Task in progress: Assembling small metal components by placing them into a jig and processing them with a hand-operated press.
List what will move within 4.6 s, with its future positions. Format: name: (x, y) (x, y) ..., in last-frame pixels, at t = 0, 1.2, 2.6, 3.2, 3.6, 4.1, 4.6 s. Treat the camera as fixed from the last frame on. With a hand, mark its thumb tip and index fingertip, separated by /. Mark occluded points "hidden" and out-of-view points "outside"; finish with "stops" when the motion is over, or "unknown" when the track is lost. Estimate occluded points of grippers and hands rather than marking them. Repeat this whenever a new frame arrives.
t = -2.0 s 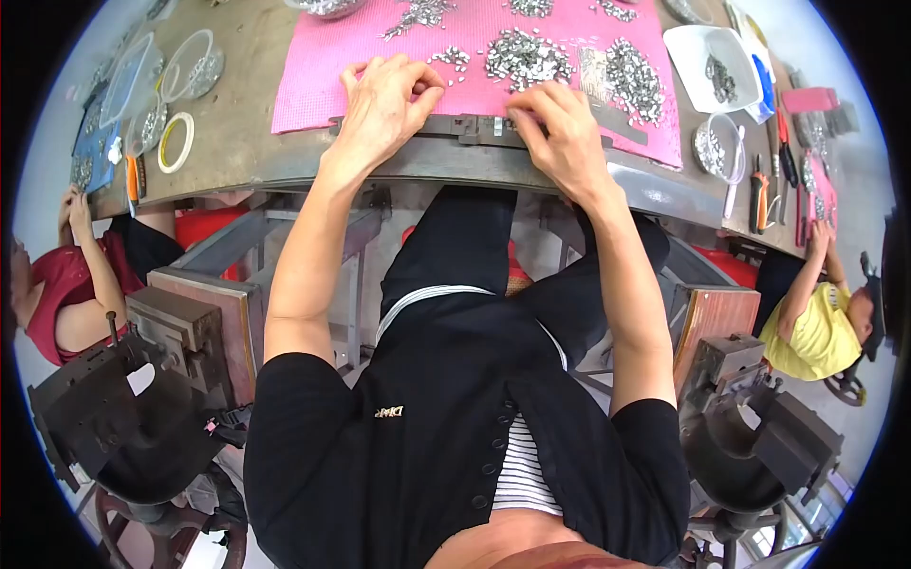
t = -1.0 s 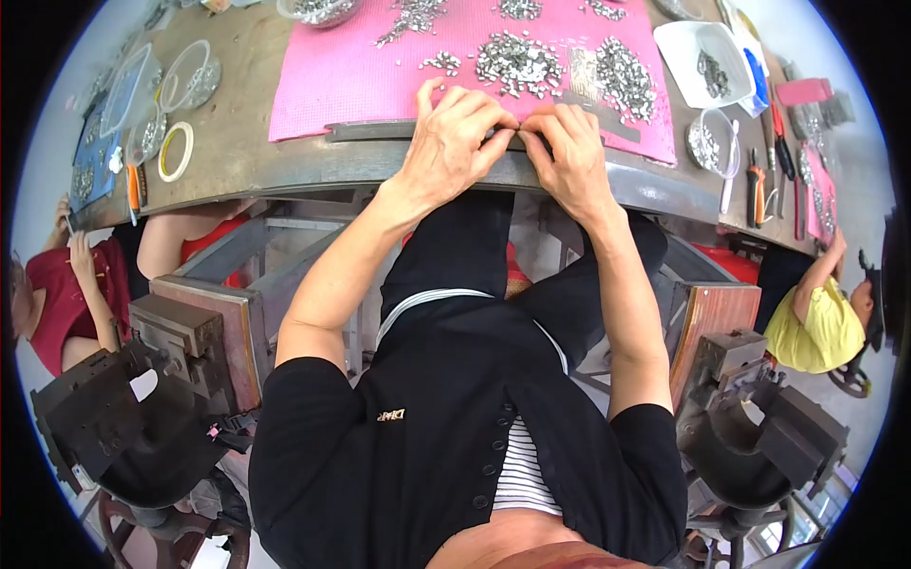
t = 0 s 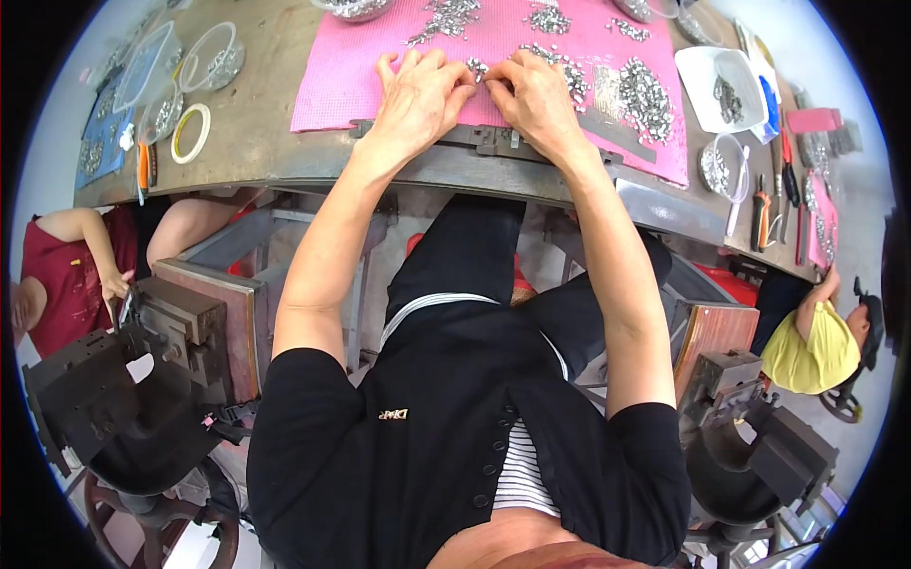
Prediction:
dark slotted metal jig: (527, 145) (545, 153) (536, 146) (560, 152) (549, 150) (536, 148) (536, 148)
left hand: (469, 88)/(465, 81) (541, 144)/(538, 134) (469, 83)/(460, 77) (552, 147)/(550, 139) (554, 136)/(557, 127) (533, 110)/(539, 74) (491, 101)/(491, 90)
right hand: (490, 84)/(491, 78) (560, 150)/(564, 139) (590, 147)/(590, 135) (592, 144)/(592, 133) unknown

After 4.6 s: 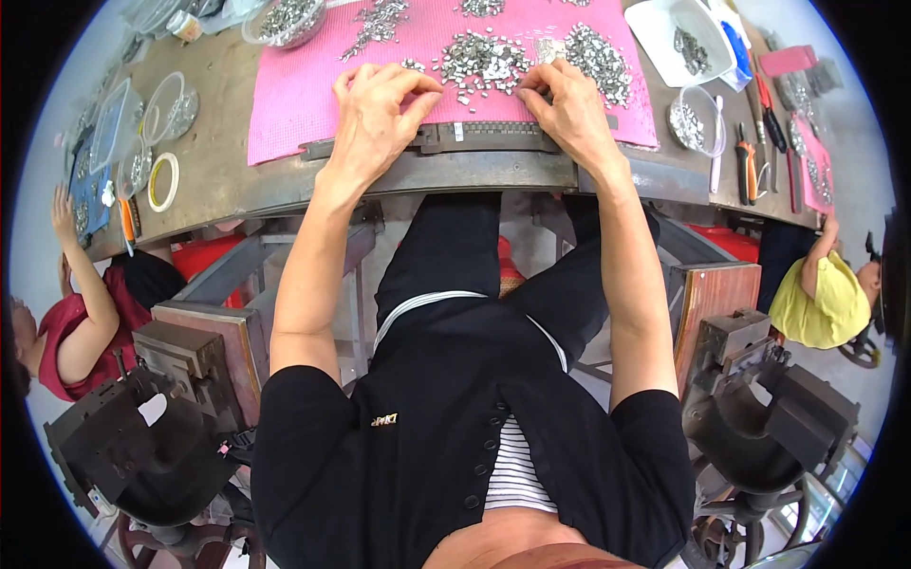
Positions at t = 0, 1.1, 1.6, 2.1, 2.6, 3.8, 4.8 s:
left hand: (434, 98)/(432, 87) (460, 103)/(454, 94) (458, 108)/(452, 99) (460, 122)/(459, 111) (463, 101)/(463, 94) (475, 108)/(467, 102) (481, 119)/(481, 112)
right hand: (525, 89)/(529, 82) (535, 97)/(538, 91) (539, 99)/(540, 92) (541, 101)/(544, 95) (540, 99)/(545, 95) (513, 90)/(518, 84) (508, 91)/(520, 85)

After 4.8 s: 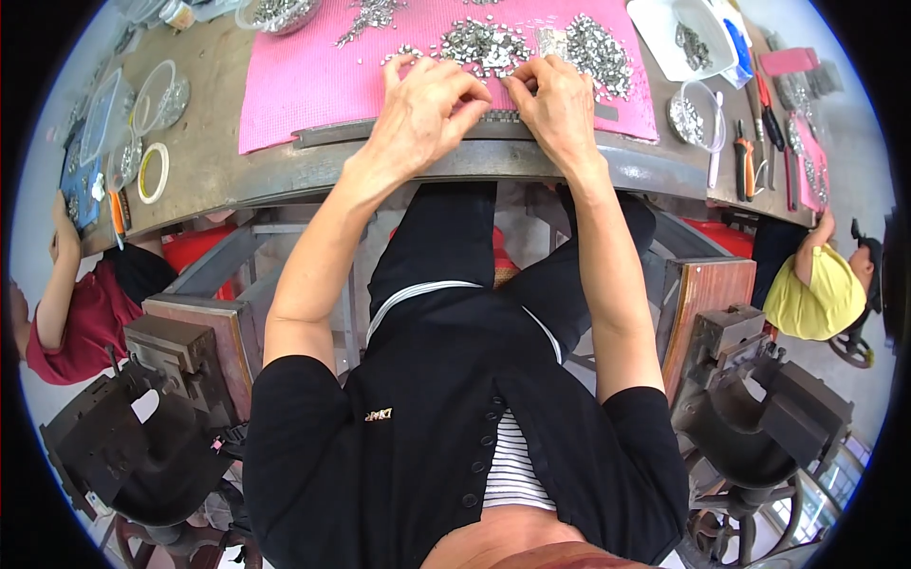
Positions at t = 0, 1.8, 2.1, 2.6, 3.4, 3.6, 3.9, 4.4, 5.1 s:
dark slotted metal jig: (490, 124) (490, 124) (490, 124) (490, 124) (490, 124) (490, 124) (490, 124) (490, 124) (509, 125)
left hand: (479, 106)/(480, 99) (459, 100)/(468, 86) (473, 87)/(482, 79) (474, 90)/(477, 80) (474, 89)/(472, 79) (476, 87)/(473, 78) (506, 108)/(505, 99) (516, 124)/(517, 109) (511, 115)/(514, 107)
right hand: (507, 79)/(519, 74) (523, 89)/(525, 85) (510, 114)/(511, 107) (492, 85)/(494, 79) (525, 102)/(525, 93) (518, 77)/(516, 66) (527, 74)/(529, 66) (527, 77)/(527, 68) (535, 120)/(534, 108)

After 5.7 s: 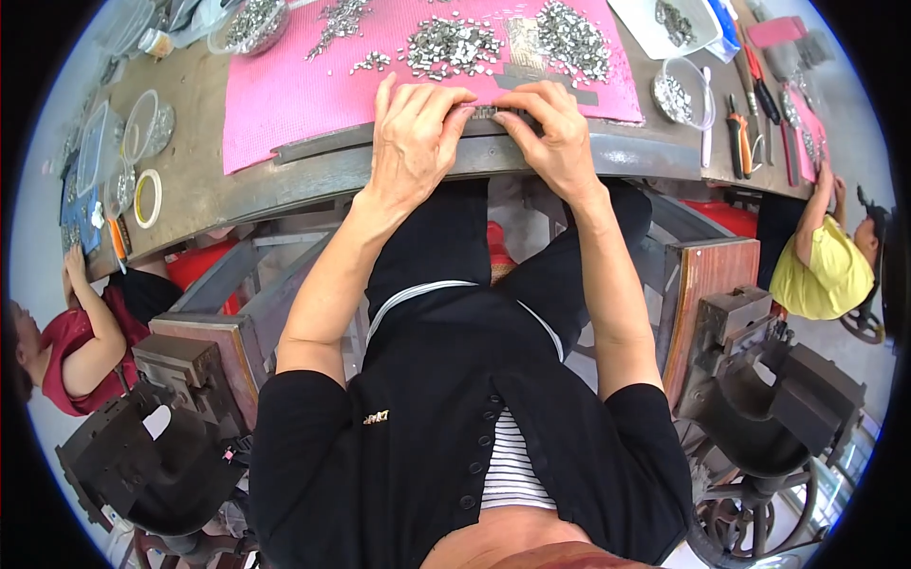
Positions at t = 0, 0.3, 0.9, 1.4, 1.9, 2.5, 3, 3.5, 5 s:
dark slotted metal jig: (478, 121) (475, 120) (470, 123) (486, 123) (457, 126) stops
long flat metal slide bar: (342, 139) (342, 139) (325, 147) hidden hidden hidden hidden hidden hidden
left hand: (469, 109)/(471, 97) (450, 110)/(448, 96) (316, 163)/(285, 119) (479, 135)/(488, 95) (475, 139)/(478, 109) (426, 2)/outside (432, 77)/(431, 73) (431, 84)/(426, 79) (487, 115)/(484, 108)
right hand: (502, 114)/(502, 101) (506, 110)/(506, 95) (561, 99)/(562, 92) (545, 125)/(549, 113) (542, 18)/(537, 10) outside (523, 101)/(522, 97) (519, 99)/(523, 92) (538, 114)/(529, 107)

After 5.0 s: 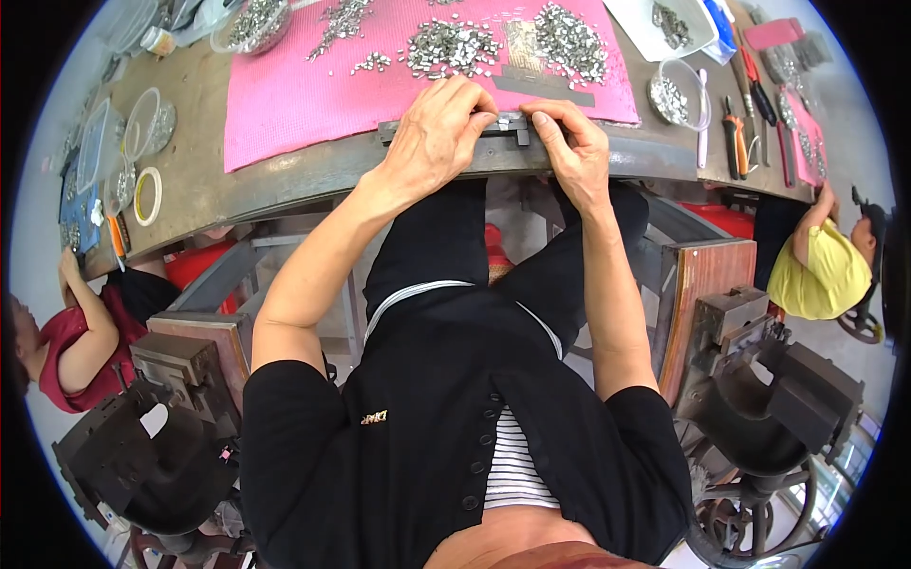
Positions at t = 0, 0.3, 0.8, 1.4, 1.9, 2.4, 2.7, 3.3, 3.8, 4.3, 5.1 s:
left hand: (485, 115)/(482, 109) (488, 120)/(486, 112) (495, 140)/(491, 124) (440, 3)/(421, 3) (431, 6)/(416, 5) (450, 62)/(445, 58) (481, 116)/(479, 109) (478, 127)/(479, 116) (465, 135)/(464, 77) (462, 137)/(464, 77) (496, 80)/(521, 21)
right hand: (535, 115)/(527, 108) (533, 116)/(527, 109) (533, 117)/(528, 110) outside outside (509, 44)/(512, 44) (537, 96)/(540, 94) (531, 93)/(534, 89) (493, 116)/(495, 110) (489, 133)/(489, 122) (543, 88)/(532, 53)

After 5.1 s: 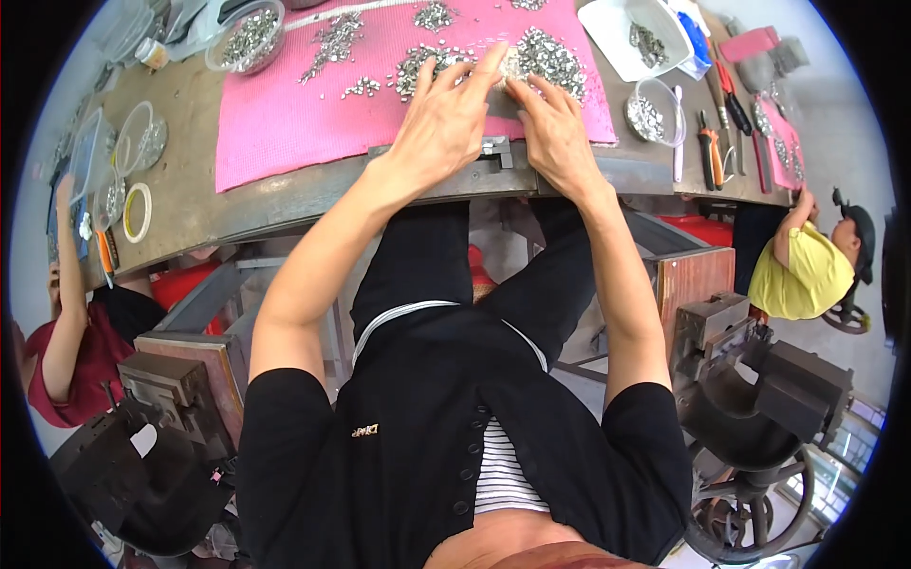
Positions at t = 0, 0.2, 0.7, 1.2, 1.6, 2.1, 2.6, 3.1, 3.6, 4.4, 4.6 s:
left hand: (479, 104)/(505, 47) (479, 97)/(522, 62) (490, 95)/(493, 85) (486, 92)/(494, 86) (490, 95)/(491, 89) (475, 95)/(478, 81) (464, 138)/(464, 132) (462, 136)/(461, 131) (463, 143)/(461, 135) (459, 153)/(462, 135) (457, 156)/(459, 133)
right hand: (524, 110)/(514, 77) (528, 123)/(517, 87) (547, 116)/(545, 101) (523, 110)/(523, 104) (522, 113)/(525, 107) (511, 112)/(519, 106) (541, 121)/(532, 112) (513, 129)/(504, 111) (490, 139)/(485, 113) (486, 148)/(470, 124) (493, 138)/(489, 117)

